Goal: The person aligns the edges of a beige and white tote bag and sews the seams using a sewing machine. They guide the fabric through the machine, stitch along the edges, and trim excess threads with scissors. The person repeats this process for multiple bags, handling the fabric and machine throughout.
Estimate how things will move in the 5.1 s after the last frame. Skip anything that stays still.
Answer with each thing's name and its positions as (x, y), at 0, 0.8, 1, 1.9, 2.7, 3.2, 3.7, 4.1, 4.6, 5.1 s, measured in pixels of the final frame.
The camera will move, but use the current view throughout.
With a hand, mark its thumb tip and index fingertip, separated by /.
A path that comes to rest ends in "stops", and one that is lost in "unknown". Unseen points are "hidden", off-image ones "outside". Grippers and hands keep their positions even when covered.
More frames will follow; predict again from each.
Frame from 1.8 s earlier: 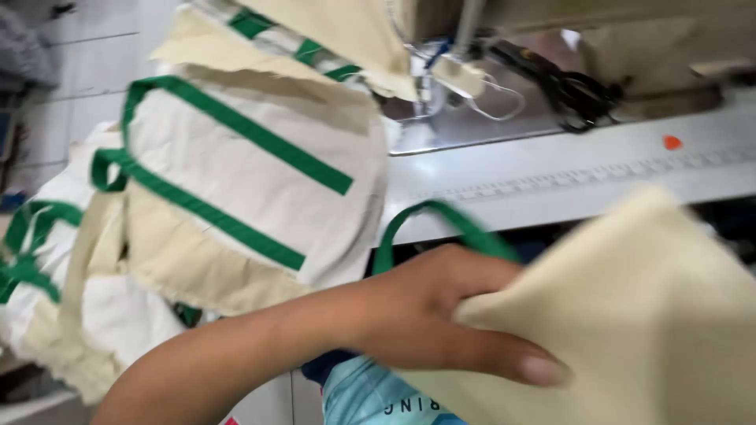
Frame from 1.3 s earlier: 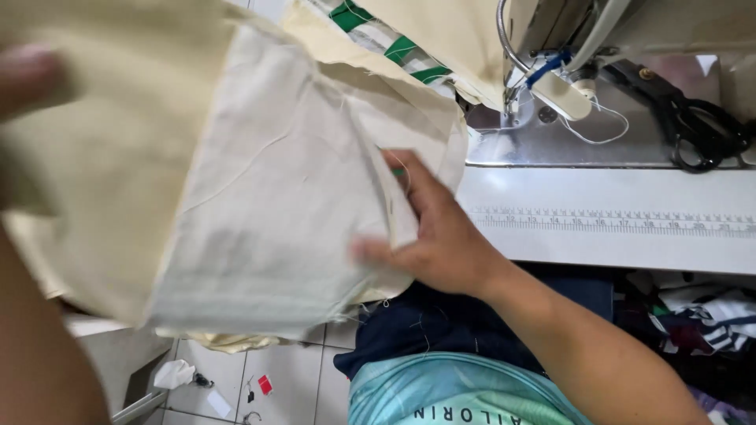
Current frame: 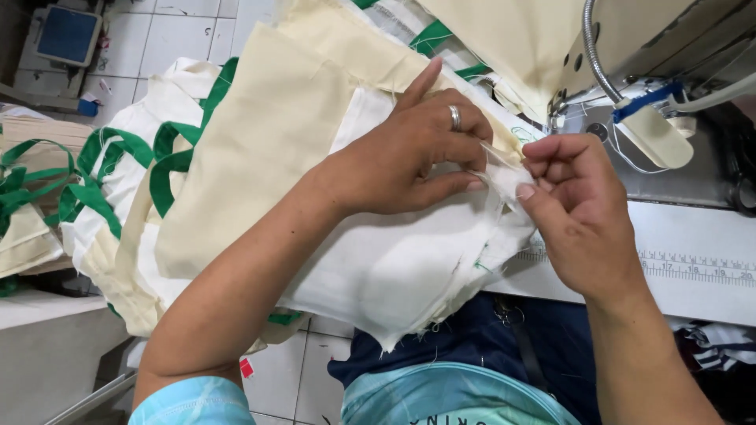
beige and white tote bag with green handles: (337, 189) (331, 193) (330, 196) (366, 209) (378, 214) (383, 207) (402, 208) (390, 199) (415, 175) (409, 180)
left hand: (481, 181)/(477, 176) (463, 184)/(459, 189) (467, 177)/(455, 187) (370, 118)/(367, 105) (381, 107)/(374, 47) (294, 9)/(294, 21) (260, 29)/(227, 58) (267, 80)/(261, 78) (347, 10)/outside (321, 71)/(302, 76)
right hand: (520, 184)/(530, 153) (527, 180)/(542, 148) (518, 186)/(521, 151) (551, 180)/(560, 185) (574, 188)/(584, 193) (588, 183)/(598, 184) (583, 181)/(588, 182) (585, 178)/(590, 175) (602, 183)/(607, 179) (608, 181)/(612, 181)

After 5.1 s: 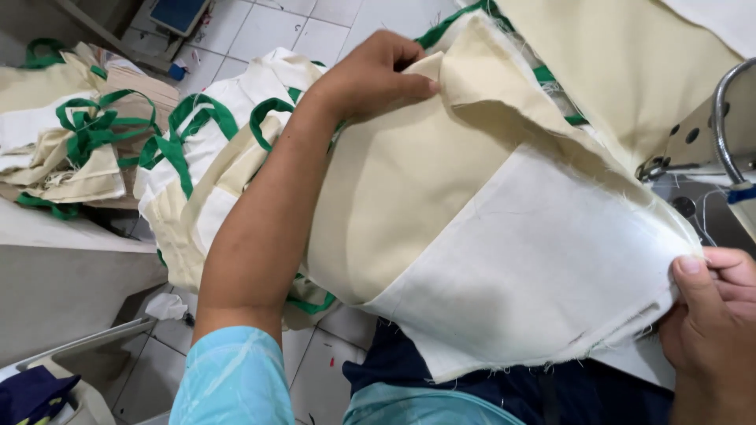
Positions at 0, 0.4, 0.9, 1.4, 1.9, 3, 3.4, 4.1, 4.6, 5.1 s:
beige and white tote bag with green handles: (484, 207) (499, 211) (490, 211) (479, 218) (483, 222) (498, 219) (500, 221) (488, 228) (487, 230) (504, 280)
left hand: (435, 89)/(417, 90) (484, 67)/(493, 69) (465, 44)/(462, 13) (420, 74)/(415, 59) (452, 65)/(421, 66) (459, 53)/(420, 50) (451, 50)/(413, 47) (419, 64)/(397, 58) (577, 177)/(579, 109) (624, 257)/(597, 243)
right hand: (688, 257)/(691, 258) (684, 259)/(686, 258) (691, 313)/(687, 311) (665, 285)/(660, 282) (664, 298)/(672, 290) (643, 305)/(663, 301) (662, 305)/(658, 308) (652, 334)/(643, 326) (632, 294)/(635, 289) (560, 316)/(585, 307)

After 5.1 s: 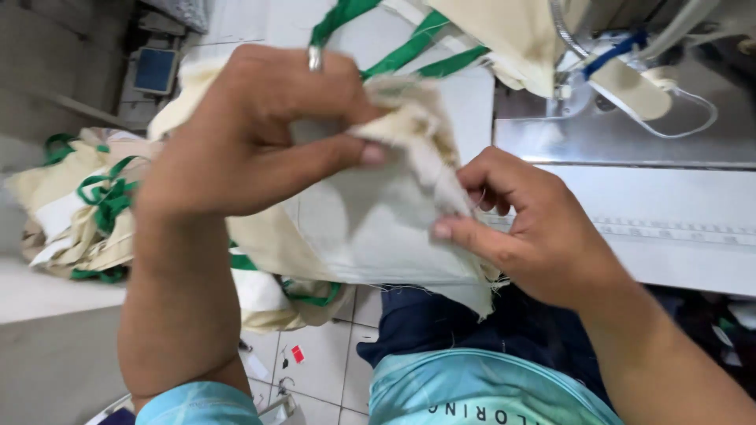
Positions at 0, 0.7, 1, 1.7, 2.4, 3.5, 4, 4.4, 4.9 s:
beige and white tote bag with green handles: (354, 207) (363, 259) (376, 261) (389, 262) (398, 254) (385, 209) (357, 202) (296, 217) (333, 215)
left hand: (397, 152)/(385, 148) (375, 226)/(385, 215) (387, 228)/(389, 218) (387, 273)/(413, 240) (384, 235)/(395, 202) (320, 115)/(308, 98) (198, 108)/(179, 84) unknown
right hand: (446, 229)/(468, 215) (525, 193)/(557, 212) (535, 197)/(559, 205) (524, 185)/(537, 168) (483, 172)/(478, 145) (511, 240)/(507, 189) (534, 199)/(532, 210) (567, 252)/(574, 181) (489, 244)/(500, 238)

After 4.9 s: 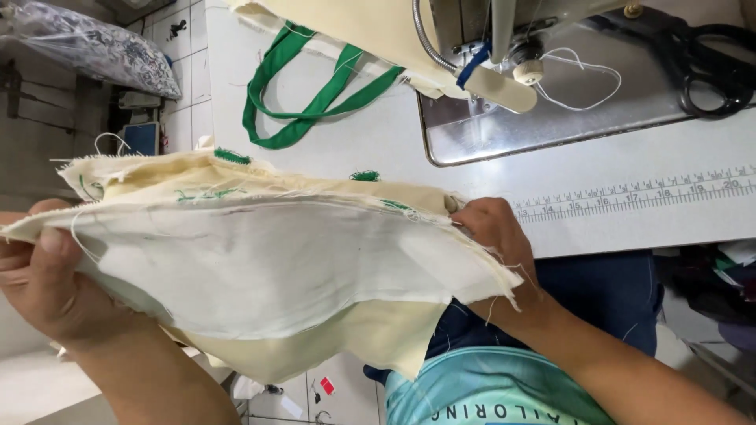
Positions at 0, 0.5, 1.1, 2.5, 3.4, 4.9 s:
beige and white tote bag with green handles: (278, 260) (299, 273) (289, 249) (263, 237) (286, 209) (283, 210)
left hand: (58, 231)/(41, 232) (87, 235)/(88, 238) (105, 185)/(100, 185) (350, 81)/(344, 87) (382, 177)/(378, 178) (392, 203)/(392, 176)
right hand: (441, 249)/(451, 241) (508, 243)/(484, 235) (461, 248)/(440, 240) (339, 396)/(325, 393) (434, 209)/(421, 185) (428, 187)/(421, 180)

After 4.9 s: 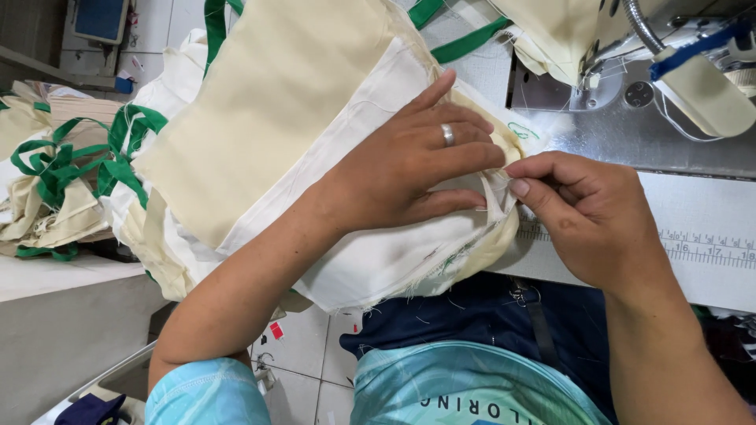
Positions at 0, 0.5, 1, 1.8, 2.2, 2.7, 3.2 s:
beige and white tote bag with green handles: (331, 165) (343, 203) (361, 193) (383, 181) (373, 183) (398, 183) (422, 196)
left hand: (487, 199)/(497, 165) outside/(349, 29) unknown
right hand: (516, 185)/(507, 174) (580, 152)/(581, 140) (575, 280)/(654, 253) (615, 197)/(609, 185) (528, 223)/(547, 211) (596, 179)/(612, 169) (629, 173)/(662, 163)

